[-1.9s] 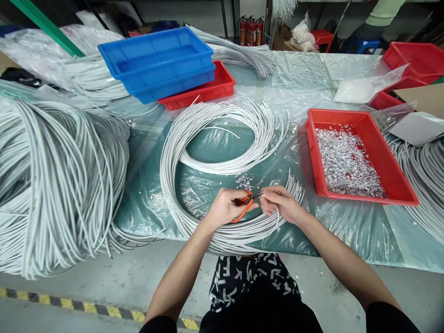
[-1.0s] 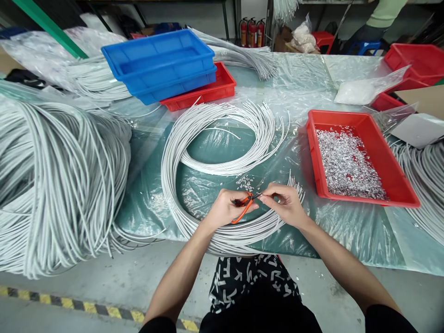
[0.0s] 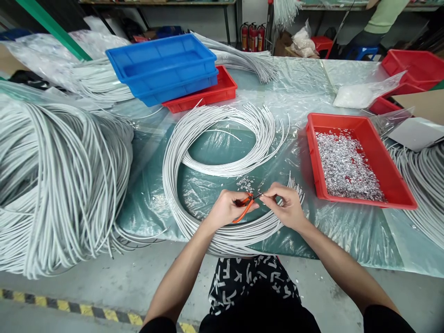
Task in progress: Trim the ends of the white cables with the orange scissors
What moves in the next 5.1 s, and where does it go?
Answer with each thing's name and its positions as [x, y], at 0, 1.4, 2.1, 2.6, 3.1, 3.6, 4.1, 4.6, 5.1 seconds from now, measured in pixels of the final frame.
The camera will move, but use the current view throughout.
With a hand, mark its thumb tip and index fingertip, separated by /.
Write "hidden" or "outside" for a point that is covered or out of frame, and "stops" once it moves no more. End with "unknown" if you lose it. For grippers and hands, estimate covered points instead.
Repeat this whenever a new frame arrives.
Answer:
orange scissors: [247, 202] [237, 202] stops
white cable: [265, 197] [256, 202] stops
left hand: [260, 209]/[241, 212] [253, 203]/[248, 203] [256, 206]/[253, 200] [257, 203]/[253, 202] [255, 205]/[247, 204] stops
right hand: [262, 197]/[265, 205] [255, 200]/[254, 211] [256, 200]/[260, 205] [257, 200]/[258, 207] [256, 202]/[257, 210] [256, 202]/[257, 208] stops

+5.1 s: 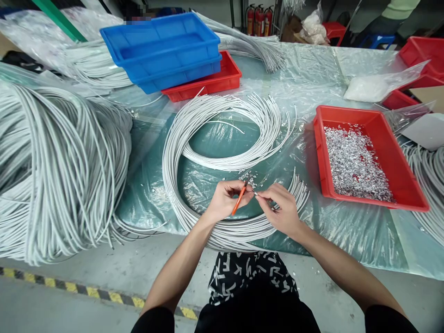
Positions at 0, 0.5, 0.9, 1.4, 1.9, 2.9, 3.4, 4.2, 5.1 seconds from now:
orange scissors: [241, 195] [241, 195] [241, 193] [240, 193] [239, 191] [250, 197] stops
white cable: [258, 195] [257, 195] [257, 194] [255, 196] [257, 194] [268, 190] stops
left hand: [258, 199]/[251, 197] [255, 199]/[249, 197] [255, 196]/[253, 192] [251, 193]/[248, 199] [255, 189]/[247, 192] [262, 204]/[248, 208] [261, 204]/[245, 206] [258, 201]/[243, 205] [259, 196]/[244, 202]
right hand: [260, 196]/[258, 202] [258, 197]/[256, 203] [258, 194]/[256, 200] [255, 198]/[251, 201] [259, 195]/[257, 200] [268, 192]/[263, 193] stops

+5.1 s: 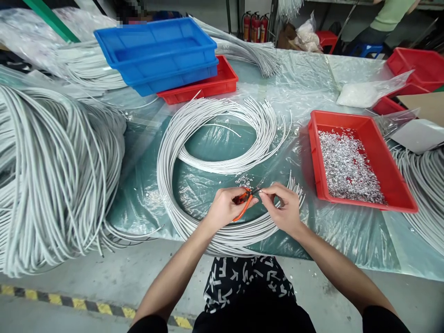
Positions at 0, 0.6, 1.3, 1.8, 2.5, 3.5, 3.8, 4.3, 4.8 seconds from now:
orange scissors: [246, 198] [239, 198] [239, 202] [236, 200] [235, 198] [247, 200] stops
white cable: [262, 192] [257, 196] [256, 198] [253, 200] [253, 199] [263, 194] stops
left hand: [255, 200]/[240, 206] [251, 199]/[249, 199] [255, 203]/[251, 200] [255, 204]/[246, 203] [254, 200]/[246, 201] [255, 205]/[240, 210] stops
right hand: [262, 195]/[259, 197] [258, 199]/[259, 207] [257, 199]/[256, 204] [256, 201]/[251, 206] [254, 200]/[254, 207] [263, 194]/[259, 195] [262, 194]/[259, 194] [262, 193]/[259, 194] [262, 194]/[261, 198]

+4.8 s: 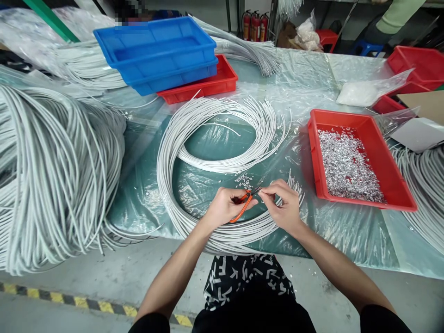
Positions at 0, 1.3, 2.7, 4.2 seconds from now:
left hand: [257, 204]/[241, 209] [258, 204]/[241, 210] [256, 202]/[239, 207] [255, 200]/[250, 198]
right hand: [261, 192]/[260, 196] [262, 194]/[260, 198] [261, 193]/[262, 198] [256, 196]/[255, 203]

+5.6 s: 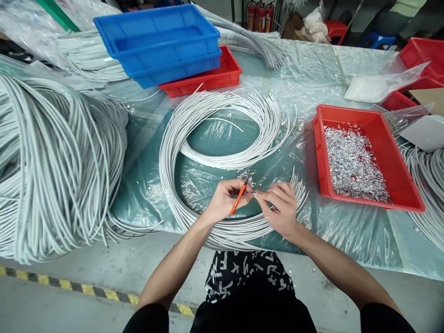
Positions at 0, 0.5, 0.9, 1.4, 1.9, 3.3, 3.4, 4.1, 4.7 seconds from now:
orange scissors: [240, 194] [238, 192] [238, 190] [235, 178] [232, 179] [234, 180] stops
white cable: [257, 194] [255, 192] [257, 192] [277, 201] [314, 266] [302, 281] [295, 276] hidden hidden
left hand: [258, 199]/[248, 198] [257, 197]/[249, 196] [255, 192]/[249, 196] [244, 177]/[240, 181] [241, 176]/[238, 178] [244, 181]/[240, 179] stops
right hand: [258, 193]/[257, 201] [255, 193]/[255, 199] [256, 192]/[255, 196] [271, 184]/[263, 193] [311, 236]/[296, 230] [309, 280]/[297, 270] [298, 273]/[290, 266] [311, 229]/[308, 219] [311, 213]/[310, 205]

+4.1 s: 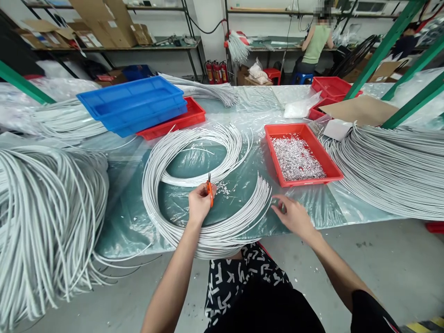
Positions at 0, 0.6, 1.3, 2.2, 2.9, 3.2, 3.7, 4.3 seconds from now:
orange scissors: [210, 190] [212, 189] [221, 198] [225, 200] stops
white cable: hidden [263, 196] [247, 200] [246, 197] [244, 196] [247, 198] [245, 197] [237, 192]
left hand: [218, 189]/[216, 189] [219, 188]/[217, 189] [230, 197]/[225, 201] [232, 201]/[226, 206] [232, 200]/[223, 207] stops
right hand: [273, 209]/[271, 204] [263, 193]/[265, 191] [234, 185]/[235, 192] [234, 187]/[231, 194] [233, 188]/[232, 195] [235, 187]/[233, 196] [233, 189]/[231, 197] [233, 191]/[234, 196]

